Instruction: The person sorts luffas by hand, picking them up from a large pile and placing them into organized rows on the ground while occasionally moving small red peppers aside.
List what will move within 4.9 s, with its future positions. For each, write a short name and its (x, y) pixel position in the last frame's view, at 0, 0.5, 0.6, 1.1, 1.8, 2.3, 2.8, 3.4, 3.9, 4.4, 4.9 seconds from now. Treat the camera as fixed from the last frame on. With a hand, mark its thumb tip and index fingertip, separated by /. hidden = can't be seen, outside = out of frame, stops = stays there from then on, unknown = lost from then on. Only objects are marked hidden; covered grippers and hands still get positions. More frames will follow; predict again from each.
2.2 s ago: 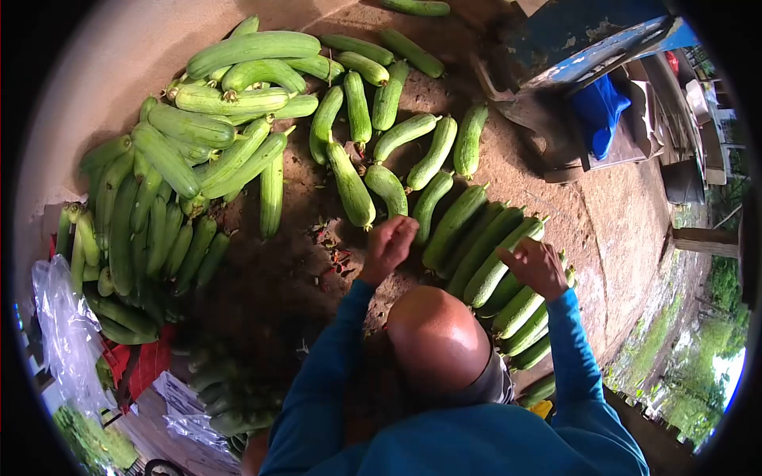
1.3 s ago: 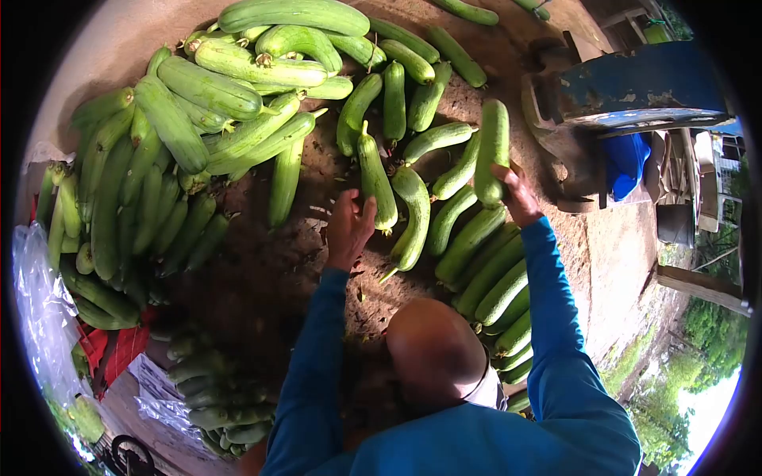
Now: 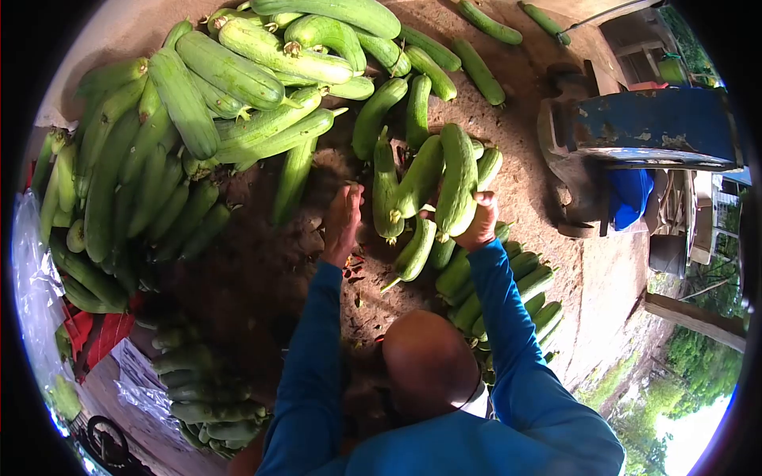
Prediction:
thick pale green luffa: (457, 178) (377, 227) (318, 243) (164, 447) outside outside hidden hidden hidden hidden hidden
medium green luffa: (419, 176) (392, 179) (339, 174) (126, 367) outside outside hidden hidden hidden hidden hidden
thick green luffa: (183, 101) (183, 101) (183, 101) (183, 101) (183, 101) (183, 101) (183, 101) (183, 101) (182, 101) (240, 218) (291, 301)
long thick green luffa: (230, 69) (230, 69) (230, 69) (230, 69) (230, 69) (230, 69) (230, 69) (230, 69) (220, 69) (287, 169) (529, 307)
left hand: (358, 184)/(364, 189) (354, 206)/(365, 188) (290, 227)/(309, 205) (178, 413)/(134, 423) outside outside outside (238, 428)/(237, 422) (175, 158)/(166, 151) (237, 240)/(248, 221) (288, 352)/(303, 338)
right hand: (480, 189)/(447, 172) (372, 268)/(370, 222) (320, 291)/(324, 237) (181, 456)/(182, 424) outside outside outside (312, 218)/(326, 179) (241, 123)/(267, 79) (302, 219)/(302, 209) (546, 343)/(528, 331)

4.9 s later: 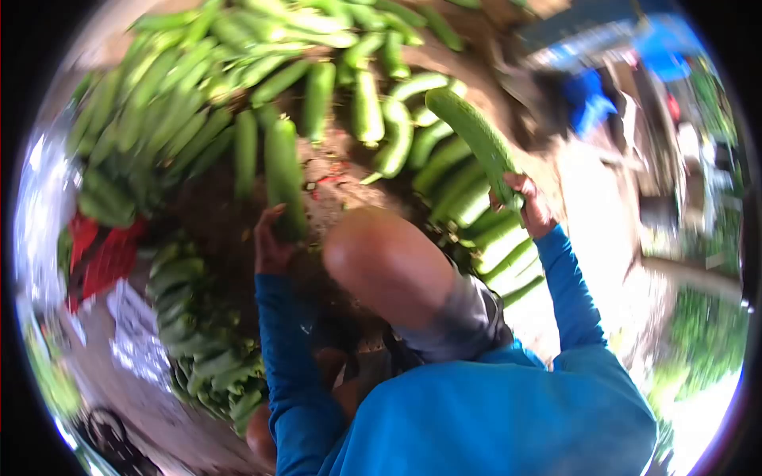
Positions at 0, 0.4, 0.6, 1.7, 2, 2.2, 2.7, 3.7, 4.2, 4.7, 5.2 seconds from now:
thick green luffa: (283, 173) (348, 183) (347, 195) (513, 217) (520, 220) (513, 212) (483, 192) hidden hidden hidden hidden
long thick green luffa: (479, 140) (567, 266) (547, 273) hidden hidden hidden hidden hidden hidden hidden hidden
straight green luffa: (318, 101) (318, 101) (318, 101) (318, 101) (318, 101) (318, 101) (318, 101) (323, 95) (260, 213) (277, 347) (281, 380)
curved luffa with stem: (398, 137) (398, 137) (398, 137) (398, 137) (398, 137) (398, 137) (398, 137) (397, 137) (362, 148) (175, 300) (202, 356)
left hand: (275, 210)/(289, 201) (325, 216)/(345, 216) (327, 227)/(346, 226) (209, 295)/(211, 264) (218, 296)/(223, 285) (236, 300)/(241, 292) (237, 302)/(243, 298) (324, 116)/(302, 106) (220, 237)/(230, 229) (266, 397)/(263, 381) (279, 421)/(277, 411)
right hand: (508, 181)/(491, 181) (562, 276)/(547, 272) (530, 278)/(517, 277) (532, 203)/(518, 190) (547, 205)/(531, 197) (525, 188)/(520, 201) (505, 190)/(523, 192) (387, 131)/(406, 133) (340, 126)/(344, 123) (168, 323)/(164, 298) (200, 374)/(189, 355)

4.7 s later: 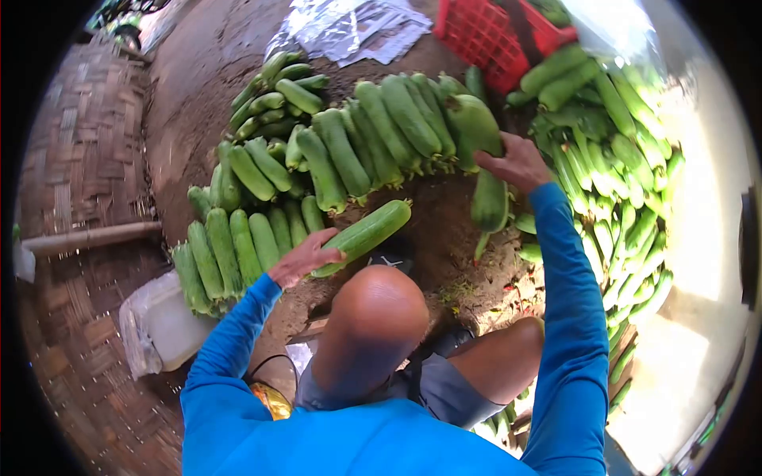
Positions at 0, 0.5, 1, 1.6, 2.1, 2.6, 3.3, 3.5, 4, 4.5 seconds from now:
straight green luffa: (363, 236) (307, 230) (309, 206) (327, 223) (388, 119) (377, 118) stops
curved luffa with stem: (485, 161) (365, 137) stops
slender green luffa: (550, 225) (550, 225) (550, 225) (550, 225) (550, 225) (550, 225) (557, 229) (541, 240) (475, 169) (424, 105)
long dark green luffa: (552, 250) (552, 250) (552, 250) (552, 250) (552, 250) (552, 250) (556, 252) (542, 260) (508, 186) (457, 109)
left hand: (344, 255)/(340, 231) (294, 257)/(298, 245) (284, 237)/(296, 223) (290, 261)/(306, 250) (317, 259)/(327, 261) (398, 266)/(395, 271) (536, 238)/(540, 218) (531, 254)/(526, 242) (465, 219)/(462, 198) (441, 135)/(420, 123)
right hand: (477, 154)/(490, 146) (348, 134)/(374, 123) (311, 191)/(327, 203) (296, 242)/(304, 231) (375, 135)/(397, 115) (512, 267)/(515, 266) (561, 244)/(547, 258) (548, 258)/(535, 262) (510, 186)/(500, 188) (448, 104)/(476, 109)

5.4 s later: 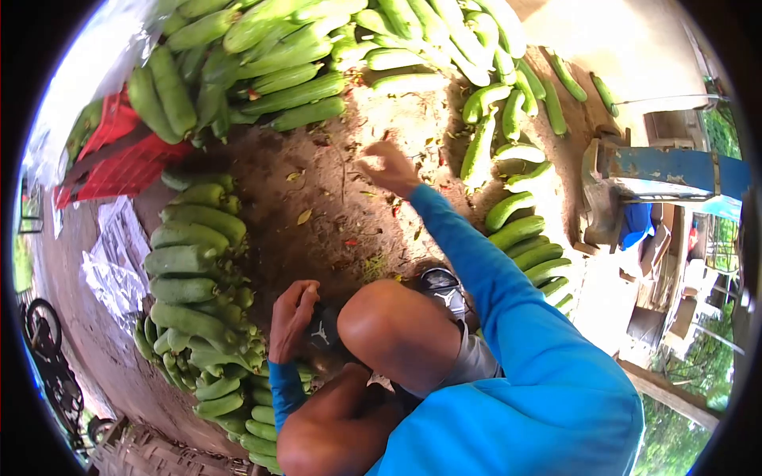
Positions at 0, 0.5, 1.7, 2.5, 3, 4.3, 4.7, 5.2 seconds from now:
tapered pale luffa: (479, 151) (478, 147) (477, 147) (220, 307) (248, 441) (259, 465) (267, 466) (267, 466)
short green luffa: (513, 114) (513, 114) (522, 131) (326, 162) (177, 413) hidden outside (223, 461)
small curved pale luffa: (519, 152) (519, 152) (521, 149) (324, 204) (198, 414) hidden (208, 467) (220, 456)
left hand: (311, 285)/(314, 284) (389, 192)/(380, 189) (482, 142)/(474, 145) (193, 319)/(227, 296) (246, 455)/(241, 438) (265, 470)/outside outside (213, 466)/(209, 455)
right hand: (361, 163)/(367, 153) (468, 148)/(479, 149) (510, 134)/(516, 128) (361, 138)/(328, 166) (175, 413)/(170, 403) (229, 410)/(225, 394) outside (225, 429)/(226, 419)

